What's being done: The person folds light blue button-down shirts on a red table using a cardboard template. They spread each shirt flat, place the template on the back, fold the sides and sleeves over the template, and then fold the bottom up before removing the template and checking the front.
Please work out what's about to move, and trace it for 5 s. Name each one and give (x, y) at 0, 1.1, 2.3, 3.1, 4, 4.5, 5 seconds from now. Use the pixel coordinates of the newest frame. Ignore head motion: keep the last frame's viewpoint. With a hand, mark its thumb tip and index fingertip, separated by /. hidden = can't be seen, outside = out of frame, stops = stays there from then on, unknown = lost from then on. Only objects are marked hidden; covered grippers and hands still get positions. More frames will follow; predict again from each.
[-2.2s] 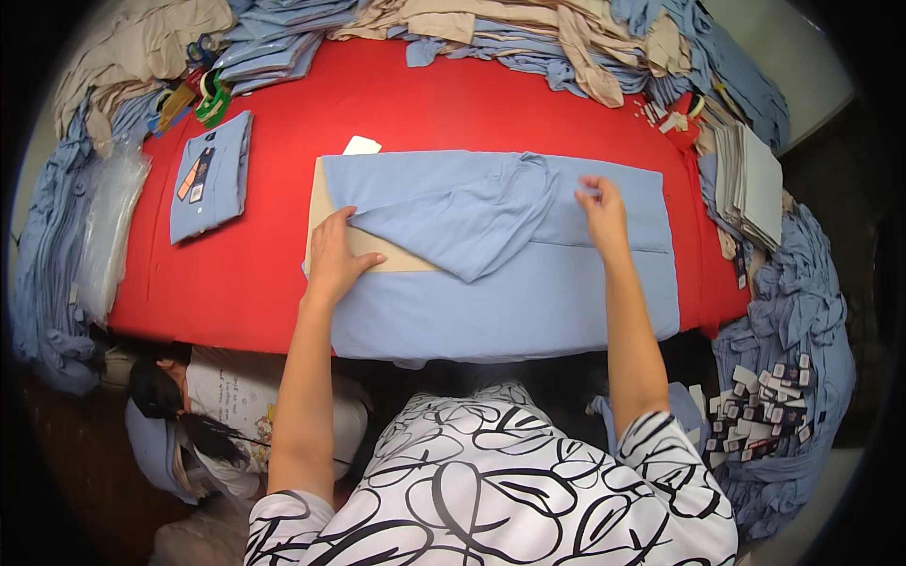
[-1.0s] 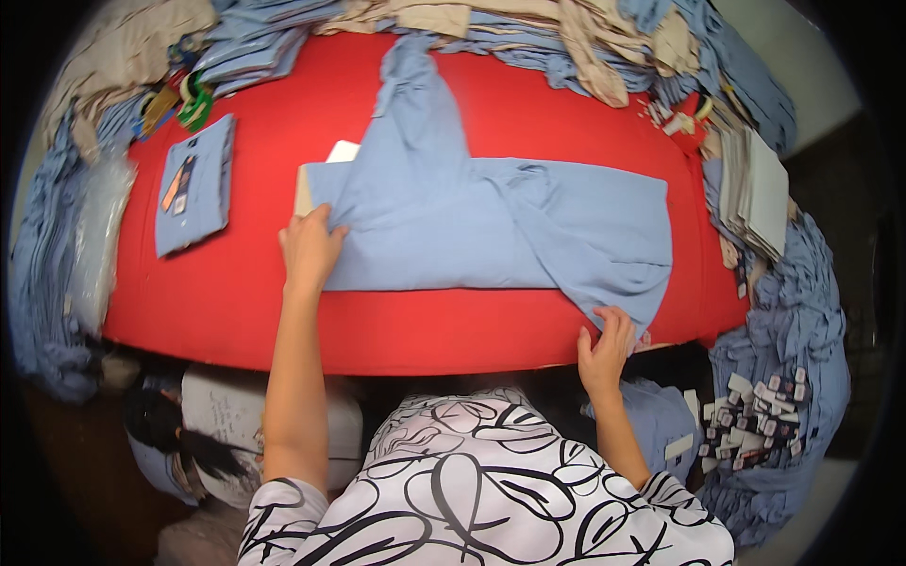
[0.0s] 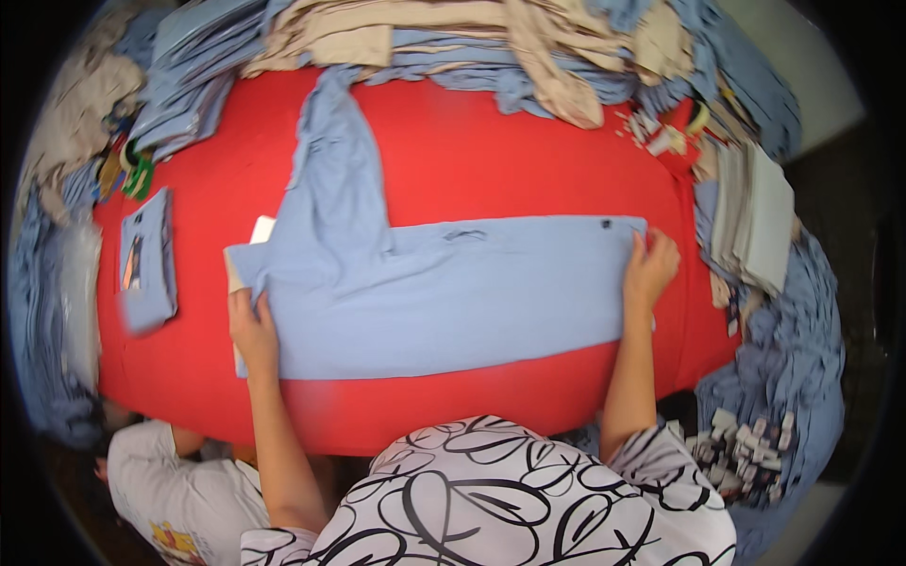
light blue button-down shirt: (439, 294) (376, 287) (391, 305) (420, 295) (427, 295) (452, 293) (396, 303)
left hand: (261, 293)/(253, 289) (263, 288)/(257, 286) (264, 283)/(260, 280) (271, 291)/(261, 279) (384, 306)/(354, 253) (443, 320)/(429, 264) (447, 306)/(420, 256)
right hand: (637, 238)/(647, 231) (411, 57)/(412, 50) (358, 301)/(332, 292) (437, 310)/(411, 312) (470, 303)/(454, 292) (637, 287)/(654, 287) (487, 322)/(491, 292)

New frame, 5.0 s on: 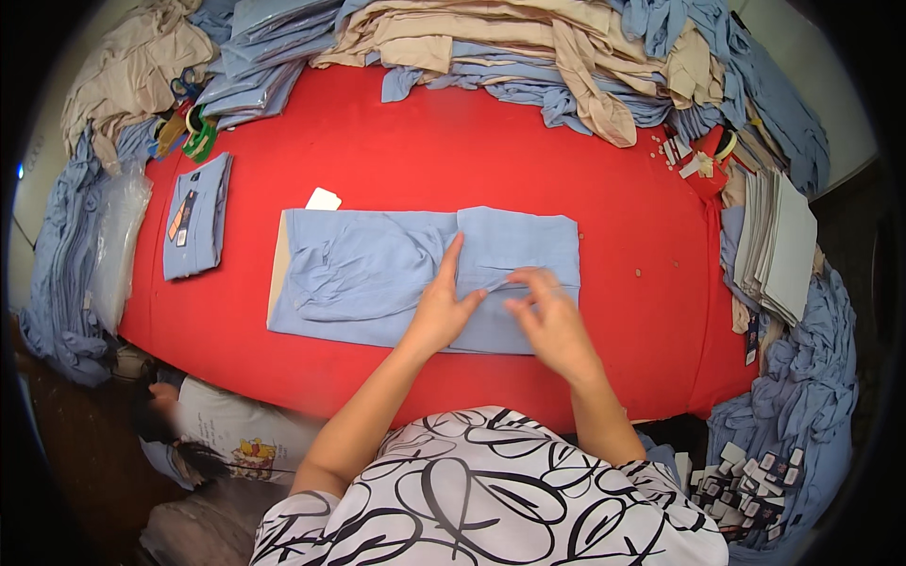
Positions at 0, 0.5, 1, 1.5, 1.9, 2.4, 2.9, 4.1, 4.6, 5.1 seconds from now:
light blue button-down shirt: (432, 279) (431, 280) (439, 277) (452, 278) (451, 279) (455, 282) (441, 280) (421, 281) (342, 272) (438, 294)
tan cardboard template: (278, 269) (278, 269) (278, 269) (278, 269) (278, 269) (278, 269) (278, 269) (278, 269) (329, 316) (389, 365)
left hand: (478, 289)/(458, 243) (492, 273)/(512, 261) (532, 267)/(532, 231) (565, 244)/(557, 237) (578, 241)/(569, 234) (561, 232)/(554, 226) (572, 243)/(567, 234) (547, 299)/(525, 271) (286, 252)/(281, 243) (378, 338)/(367, 342)
right hand: (512, 305)/(519, 279) (584, 277)/(581, 268) (583, 301)/(586, 298) (574, 308)/(581, 306) (563, 281)/(556, 259) (568, 322)/(571, 310) (563, 326)/(574, 327) (556, 295)/(556, 286) (520, 278)/(507, 245) (476, 261)/(461, 238)

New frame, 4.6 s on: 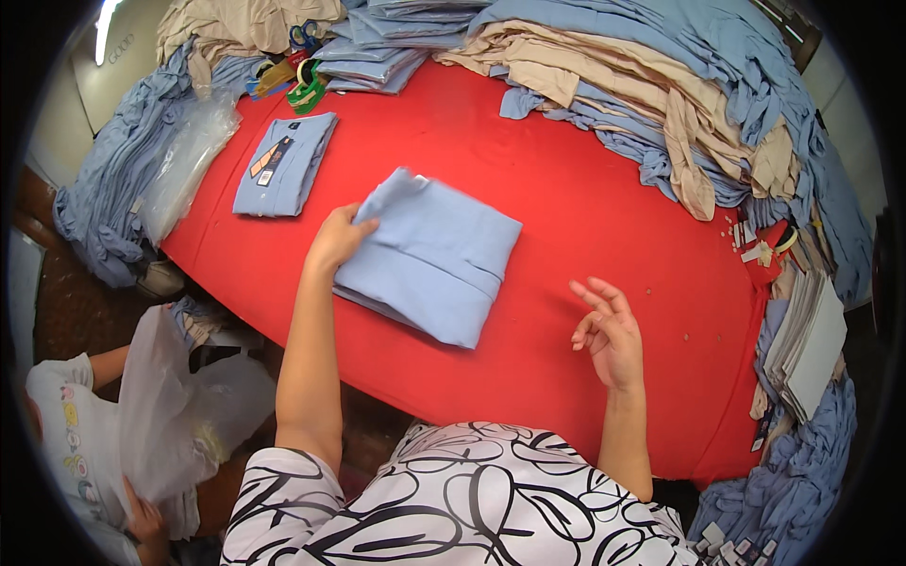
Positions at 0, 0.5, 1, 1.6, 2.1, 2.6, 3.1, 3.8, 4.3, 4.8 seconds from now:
light blue button-down shirt: (429, 259) (516, 306) (536, 323) (532, 349) (534, 345) (538, 341) (538, 341) (527, 357) (524, 363) (523, 365)
tan cardboard template: (405, 296) (448, 358) (487, 401) hidden hidden hidden hidden (518, 439) (504, 442) (500, 440)
left hand: (383, 222)/(377, 212) (443, 331)/(431, 331) (467, 351)/(476, 317) (467, 363)/(469, 353) (529, 284)/(543, 279) (537, 283)/(542, 274) (525, 277)/(538, 266) (511, 407)/(525, 381) (473, 437)/(489, 414) (464, 426)/(463, 405)
right hand: (598, 312)/(593, 279) (561, 286)/(554, 262) (510, 378)/(509, 359) (562, 340)/(566, 332) (580, 294)/(587, 298) (581, 287)/(575, 293) (585, 287)/(590, 287) (562, 368)/(568, 357) (546, 442)/(549, 432) (563, 435)/(580, 423)

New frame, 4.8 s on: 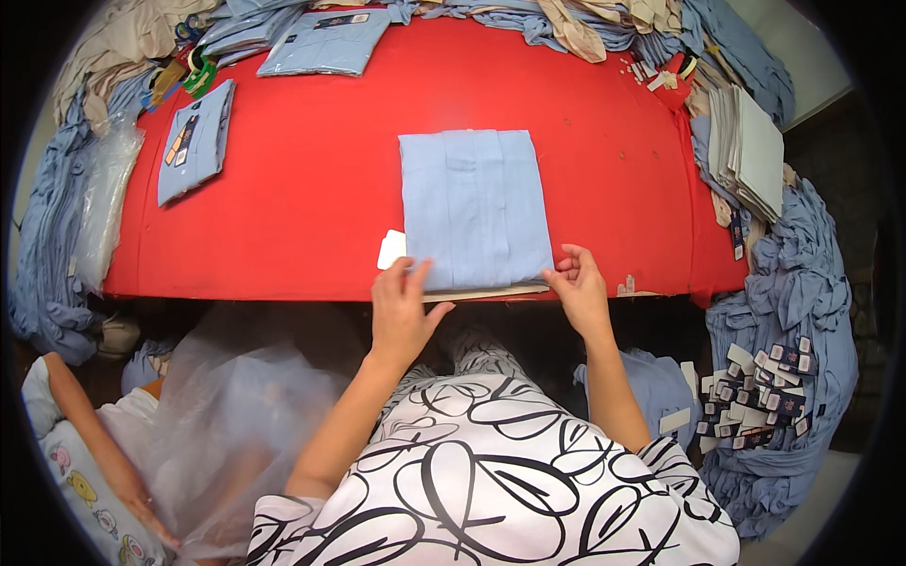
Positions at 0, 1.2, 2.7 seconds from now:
light blue button-down shirt: (474, 211) (476, 218) (485, 189)
left hand: (442, 296)/(431, 265) (428, 304)/(413, 296) (379, 179)/(395, 128)
right hand: (545, 273)/(555, 258) (539, 273)/(546, 289) (595, 229)/(578, 195)

